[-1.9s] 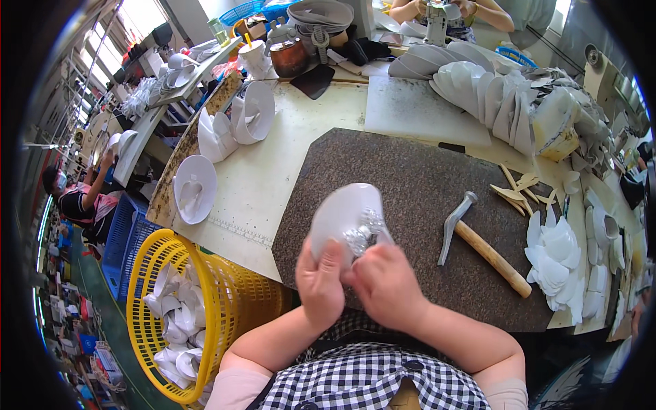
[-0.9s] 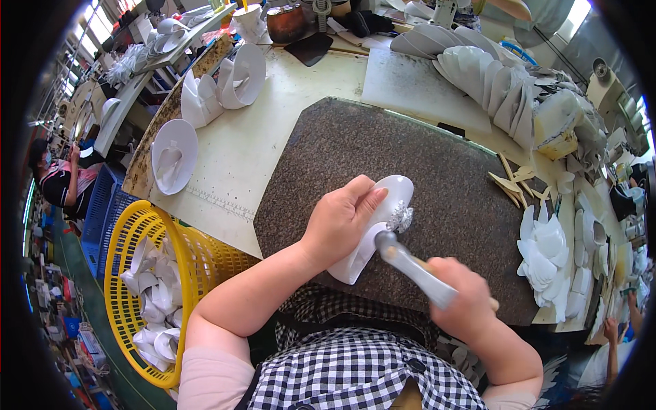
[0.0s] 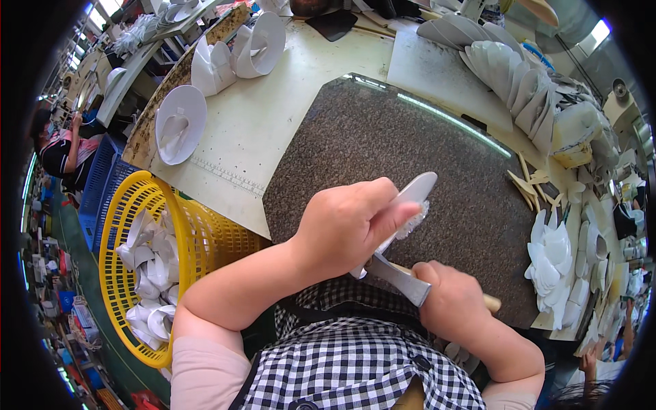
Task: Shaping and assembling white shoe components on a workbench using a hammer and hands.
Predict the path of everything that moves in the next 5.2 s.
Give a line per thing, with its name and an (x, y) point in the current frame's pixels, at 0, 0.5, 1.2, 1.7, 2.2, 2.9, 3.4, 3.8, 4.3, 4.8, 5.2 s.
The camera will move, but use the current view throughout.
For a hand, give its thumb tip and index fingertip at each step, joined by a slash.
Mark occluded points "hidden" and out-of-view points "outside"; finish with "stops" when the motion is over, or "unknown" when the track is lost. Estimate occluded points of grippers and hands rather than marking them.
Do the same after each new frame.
wooden-handled hammer: (408, 282) (429, 231) (428, 241) (412, 268) (410, 266) (460, 271) (517, 269) (517, 269) (466, 270) (417, 230) (407, 232)
white shoe upper with sparkly bow: (404, 210) (385, 193) (363, 205) (347, 240) (351, 237) (323, 206) (396, 195) (401, 204) (369, 221) (363, 238) (369, 238)
left hand: (405, 205)/(386, 207) (356, 193)/(351, 200) (338, 231)/(329, 218) (317, 282)/(313, 281) (327, 282)/(317, 280) (301, 225)/(299, 206) (353, 189)/(362, 178) (408, 170)/(401, 172) (369, 197)/(378, 189) (361, 212)/(361, 207) (363, 206)/(362, 202)
right hand: (419, 285)/(425, 279) (430, 257)/(439, 249) (423, 261)/(433, 256) (411, 282)/(417, 272) (417, 278)/(422, 268) (460, 277)/(467, 262) (429, 260)/(430, 248) (432, 268)/(427, 250) (467, 281)/(469, 257) (423, 260)/(434, 250) (414, 252)/(426, 245)

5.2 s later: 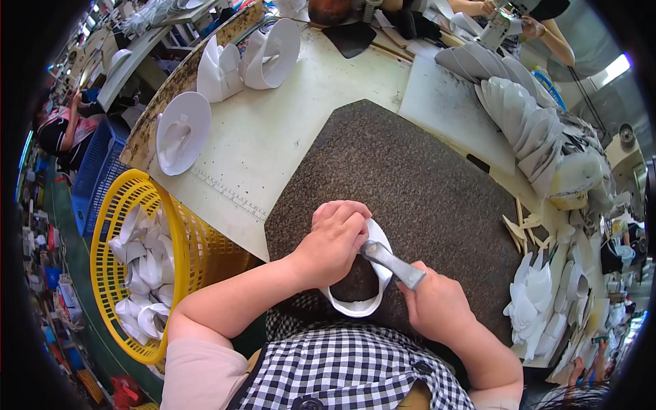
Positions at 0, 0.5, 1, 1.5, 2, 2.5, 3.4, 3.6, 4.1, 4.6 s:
wooden-handled hammer: (400, 269) (435, 267) (458, 287) stops
white shoe upper with sparkly bow: (364, 269) (345, 254) (353, 246) (573, 205) (547, 199) (539, 203) (535, 170) (532, 169) (542, 175) (537, 124)
nested stack of white shoe uppers: (521, 127) (521, 127) (521, 127) (521, 127) (521, 127) (521, 127) (511, 130) (510, 127) (519, 127) (488, 71)
left hand: (361, 237)/(360, 233) (311, 213)/(318, 205) (306, 201)/(313, 193) (440, 185)/(449, 182) (514, 177)/(531, 183) (513, 175)/(530, 181) (487, 139)/(466, 93) (499, 127)/(466, 93) (520, 131)/(515, 120) (456, 86)/(468, 64)
right hand: (404, 286)/(416, 280) (433, 283)/(441, 272) (341, 310)/(343, 295) (550, 224)/(558, 223) (535, 224)/(538, 224) (537, 233)/(539, 229) (517, 198)/(525, 182) (516, 200)/(520, 184) (527, 188)/(528, 177) (510, 147)/(517, 145)

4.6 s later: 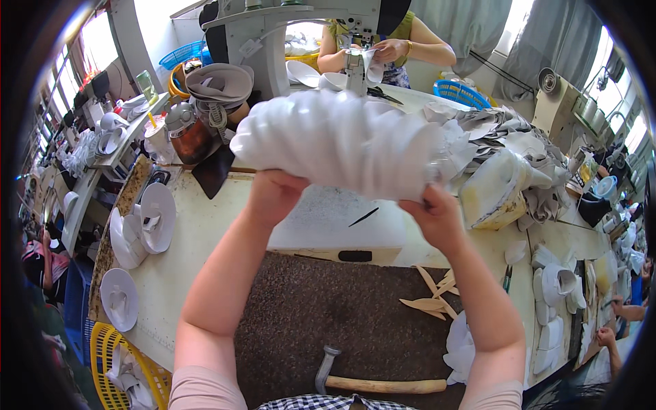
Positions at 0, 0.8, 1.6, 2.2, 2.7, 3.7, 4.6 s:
white shoe upper with sparkly bow: (426, 162) (368, 174) (365, 176) (380, 175) (380, 175) (380, 175) hidden
nested stack of white shoe uppers: (340, 141) (308, 181) (312, 178) stops
left hand: (302, 186)/(309, 151) (328, 214)/(324, 166) (345, 202)/(367, 177) (294, 262)/(297, 253) (286, 241)/(289, 237) (287, 242)/(288, 239) (305, 262)/(306, 242)
right hand: (400, 209)/(408, 203) (373, 203)/(377, 190) (382, 236)/(378, 230) (383, 237)/(377, 231) (326, 250)/(321, 247) (384, 228)/(384, 227) outside

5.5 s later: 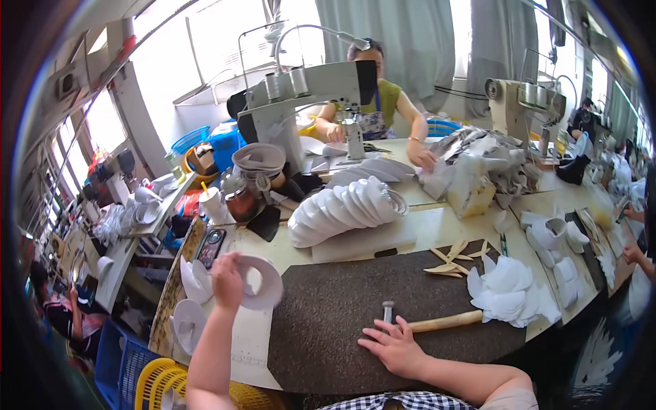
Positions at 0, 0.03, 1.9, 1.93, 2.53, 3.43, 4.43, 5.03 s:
white shoe upper: (256, 283) (268, 288) (338, 328) (340, 326) (342, 323) (363, 316) (415, 302) (415, 302)
left hand: (233, 267)/(236, 259) (244, 270)/(249, 261) (306, 318)/(305, 311) (300, 320)/(299, 312) (358, 383)/(354, 351) (357, 372)/(364, 351) (487, 306)/(489, 289) (486, 306)/(487, 288)
right hand: (373, 354)/(363, 342) (373, 350)/(364, 336) (356, 332)/(352, 316) (359, 330)/(356, 312) (378, 339)/(379, 316) (487, 294)/(486, 293) (506, 273)/(504, 262) (502, 278)/(499, 268)

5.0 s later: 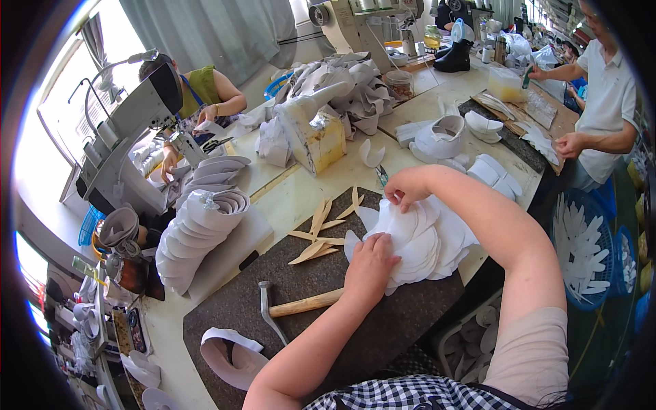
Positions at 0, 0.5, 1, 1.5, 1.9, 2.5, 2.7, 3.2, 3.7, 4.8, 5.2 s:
thin white crescent toe liner: hidden hidden hidden hidden (401, 219) (397, 226) (397, 226) (400, 227) (399, 235) (378, 310) (282, 371)
left hand: (396, 259)/(387, 237) (395, 259)/(387, 238) (393, 258)/(385, 224) (394, 260)/(387, 224) (394, 256)/(387, 235) (373, 253)/(382, 241) (375, 251)/(383, 242) (402, 246)/(391, 245) (401, 259)/(400, 249) (362, 325)/(354, 321) (262, 392)/(255, 382)
right hand: (405, 213)/(397, 203) (402, 212)/(397, 201) (404, 206)/(404, 198) (399, 204)/(400, 201) (419, 233)/(415, 224) (417, 241)/(419, 233) (416, 238)/(417, 232) (412, 237)/(414, 230) (412, 234)/(412, 231) (389, 310)/(386, 295) (285, 359)/(283, 359)

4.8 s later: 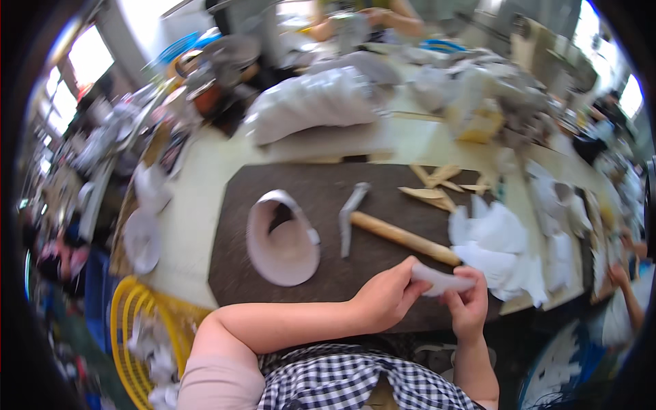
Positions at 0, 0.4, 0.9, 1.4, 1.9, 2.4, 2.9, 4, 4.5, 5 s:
white shoe upper: (283, 238) (283, 238) (282, 236) (282, 235) (281, 235) (281, 236) (281, 239) (287, 233) (254, 258) (288, 213)
thin white crescent toe liner: (441, 281) (319, 279) (295, 271) (294, 273) (294, 272) (291, 274) (297, 270) (294, 274) hidden hidden
left hand: (423, 283)/(416, 276) (276, 287)/(277, 274) (280, 272)/(269, 252) (282, 274)/(273, 255) (282, 273)/(274, 255) (273, 275)/(263, 255) (314, 312)/(307, 282) (273, 272)/(271, 248) (237, 250)/(241, 248) (216, 230)/(203, 215)
right hand: (447, 286)/(453, 273) (334, 269)/(330, 269) (310, 267)/(311, 258) (311, 270)/(310, 260) (311, 268)/(310, 260) (310, 268)/(310, 261) (321, 261)/(318, 249) (315, 257)/(310, 240) (305, 270)/(300, 258) (312, 275)/(301, 265)

